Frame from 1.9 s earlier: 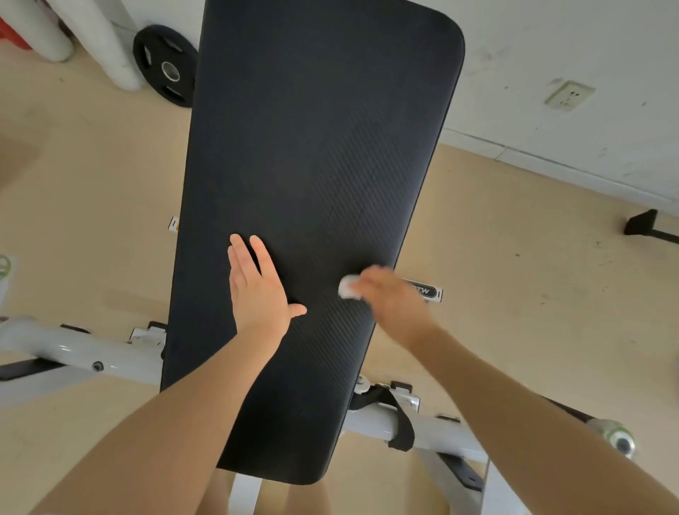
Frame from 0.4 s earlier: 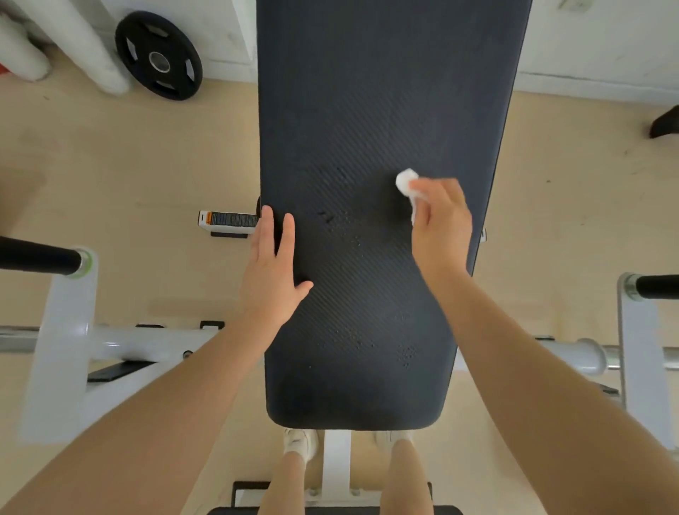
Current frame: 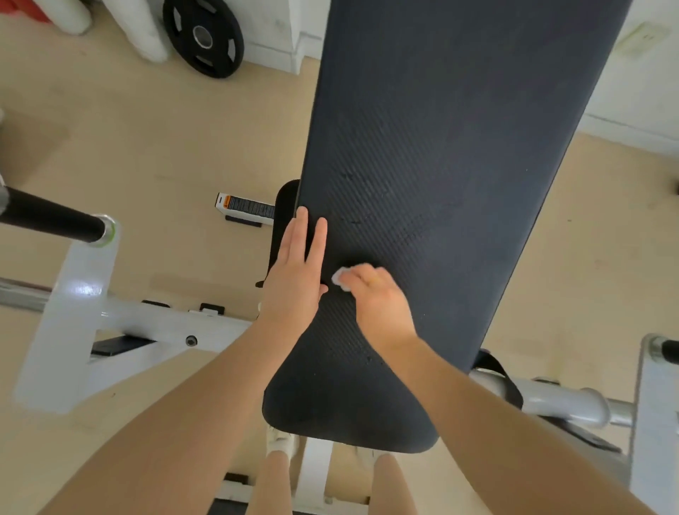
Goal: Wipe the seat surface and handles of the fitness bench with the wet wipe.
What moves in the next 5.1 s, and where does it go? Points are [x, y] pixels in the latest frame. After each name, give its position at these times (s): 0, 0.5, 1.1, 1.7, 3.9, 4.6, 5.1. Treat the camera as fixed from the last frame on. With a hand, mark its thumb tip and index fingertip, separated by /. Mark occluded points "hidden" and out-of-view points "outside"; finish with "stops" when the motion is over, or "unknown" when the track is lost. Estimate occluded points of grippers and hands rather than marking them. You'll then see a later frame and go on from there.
white wet wipe: [341, 278] [320, 149] [329, 154] [341, 209] [442, 188] [467, 200] [504, 205]
left hand: [324, 291]/[315, 221] [273, 249]/[276, 202] [297, 284]/[288, 231] [305, 287]/[290, 232] [380, 312]/[371, 236] [410, 298]/[403, 221] [408, 297]/[403, 221]
right hand: [360, 299]/[339, 280] [329, 161]/[319, 157] [342, 158]/[335, 153] [366, 244]/[343, 221] [461, 209]/[440, 189] [474, 216]/[460, 210] [484, 219]/[493, 232]

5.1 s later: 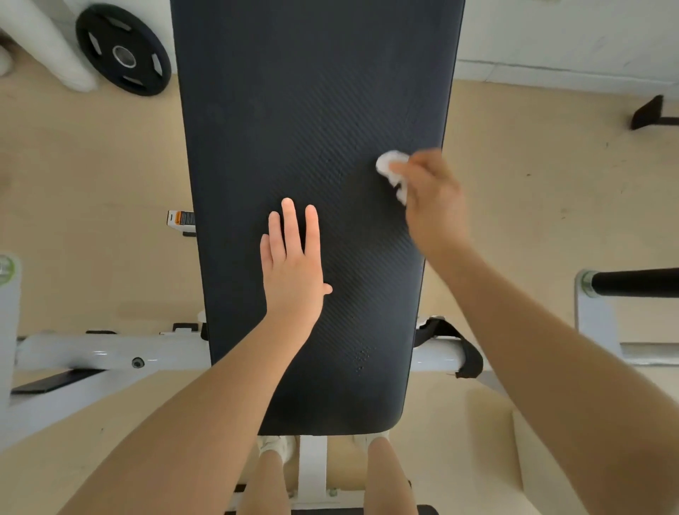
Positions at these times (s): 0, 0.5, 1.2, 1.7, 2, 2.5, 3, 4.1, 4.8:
white wet wipe: [393, 168] [367, 309] [378, 317] [390, 241] [372, 337] [207, 193] [224, 292] [260, 304] [290, 328]
left hand: [333, 279]/[305, 203] [334, 281]/[311, 210] [333, 287]/[318, 228] [310, 316]/[292, 251] [279, 325]/[255, 262] [193, 262]/[186, 226] [182, 274]/[201, 256] [274, 318]/[222, 247] [274, 321]/[227, 264]
right hand: [378, 186]/[389, 197] [384, 302]/[362, 297] [396, 326]/[374, 308] [403, 252]/[392, 249] [389, 338]/[371, 327] [229, 196]/[212, 182] [235, 294]/[225, 292] [271, 304]/[253, 298] [305, 331]/[287, 330]

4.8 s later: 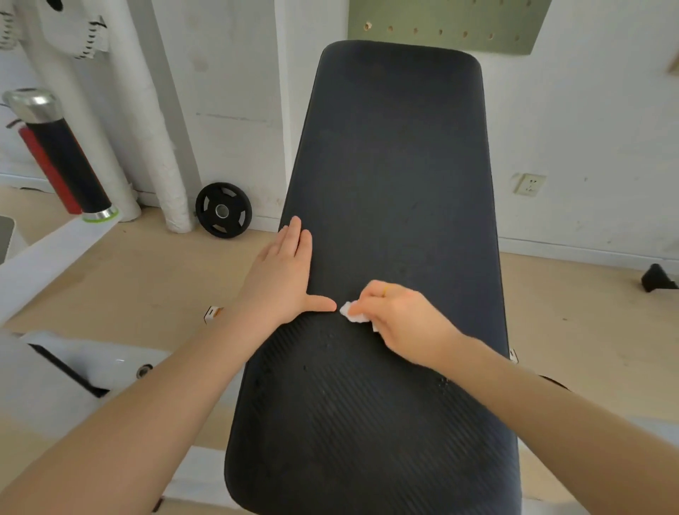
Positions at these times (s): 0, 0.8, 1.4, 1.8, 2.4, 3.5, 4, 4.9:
white wet wipe: [354, 312] [434, 233] [453, 293] [468, 371] [459, 372] [417, 321] [383, 431] [363, 297]
left hand: [338, 298]/[308, 221] [379, 334]/[360, 259] [398, 364]/[385, 283] [394, 361]/[384, 287] [377, 438]/[347, 343] [363, 411]/[345, 336] [330, 415]/[310, 325] [313, 411]/[284, 319]
right hand: [371, 316]/[349, 315] [454, 239]/[433, 227] [474, 301]/[449, 292] [494, 374]/[464, 372] [478, 376]/[452, 372] [436, 321]/[420, 312] [404, 431]/[378, 426] [391, 303]/[373, 283]

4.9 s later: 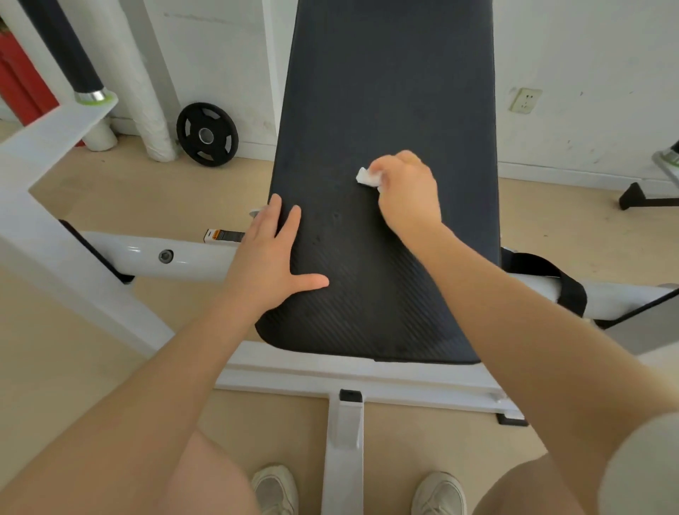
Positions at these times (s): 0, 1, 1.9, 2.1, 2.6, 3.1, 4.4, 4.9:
white wet wipe: [368, 177] [305, 252] [283, 168] [281, 169] [279, 269] [296, 312] [342, 369] [353, 273]
left hand: [328, 274]/[296, 197] [327, 272]/[288, 189] [233, 206]/[263, 194] [225, 200]/[243, 187] [220, 243]/[255, 240] [269, 281]/[263, 248] [309, 332]/[293, 252] [350, 340]/[327, 247]
right hand: [396, 180]/[377, 164] [314, 257]/[304, 256] [297, 158]/[288, 175] [298, 163]/[278, 156] [297, 271]/[282, 272] [302, 307]/[302, 302] [367, 364]/[331, 359] [372, 278]/[356, 272]

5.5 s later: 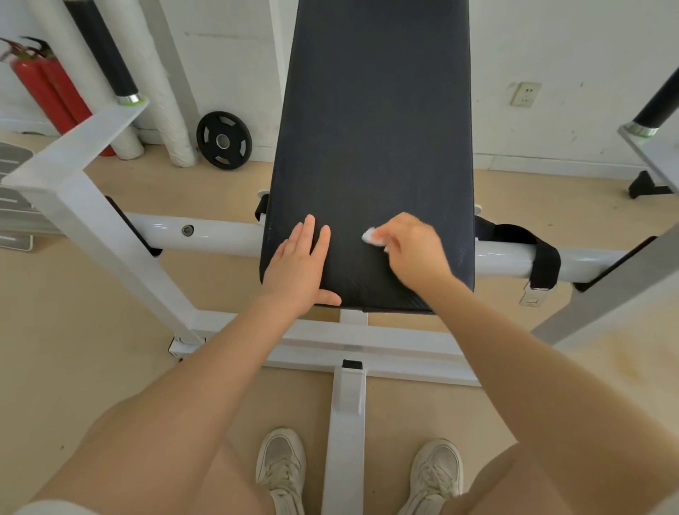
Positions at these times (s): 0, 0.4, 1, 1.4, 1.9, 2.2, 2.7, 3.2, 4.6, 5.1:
white wet wipe: [373, 237] [409, 222] [424, 259] [414, 294] [454, 247] [445, 273] [401, 201] [366, 197] outside [136, 69]
left hand: [341, 294]/[325, 219] [375, 293]/[377, 216] [379, 298]/[377, 226] [378, 298]/[381, 224] [380, 301]/[394, 224] [381, 300]/[395, 224] [378, 267]/[377, 207] [362, 210]/[359, 194] outside [84, 30]/[104, 46]
right hand: [390, 234]/[376, 230] [431, 217]/[416, 215] [446, 271]/[425, 261] [428, 323]/[414, 297] [472, 254]/[459, 249] [447, 281]/[444, 280] [409, 211]/[404, 204] [374, 192]/[365, 182] [154, 3]/[154, 17] [129, 72]/[129, 86]

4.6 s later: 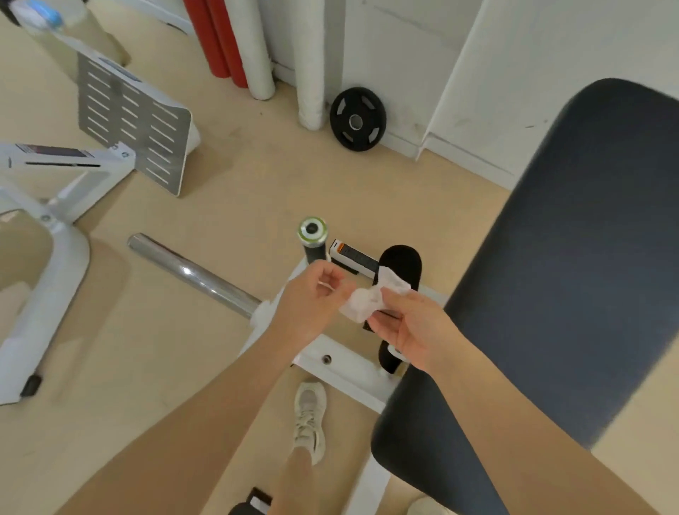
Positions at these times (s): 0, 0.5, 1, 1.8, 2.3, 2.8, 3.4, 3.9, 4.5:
white wet wipe: [372, 296] [329, 236] [334, 235] [291, 207] [338, 262] [397, 241] [637, 354] outside outside
left hand: [352, 279]/[349, 278] [303, 225]/[314, 241] [313, 223]/[315, 242] [270, 230]/[277, 229] [305, 233]/[315, 226] [372, 209]/[390, 212] [647, 347]/[634, 358] outside outside
right hand: [379, 290]/[372, 285] [324, 247]/[320, 258] [336, 241]/[322, 237] [299, 206]/[284, 206] [321, 259]/[312, 258] [408, 240]/[400, 227] [620, 386]/[619, 352] outside outside

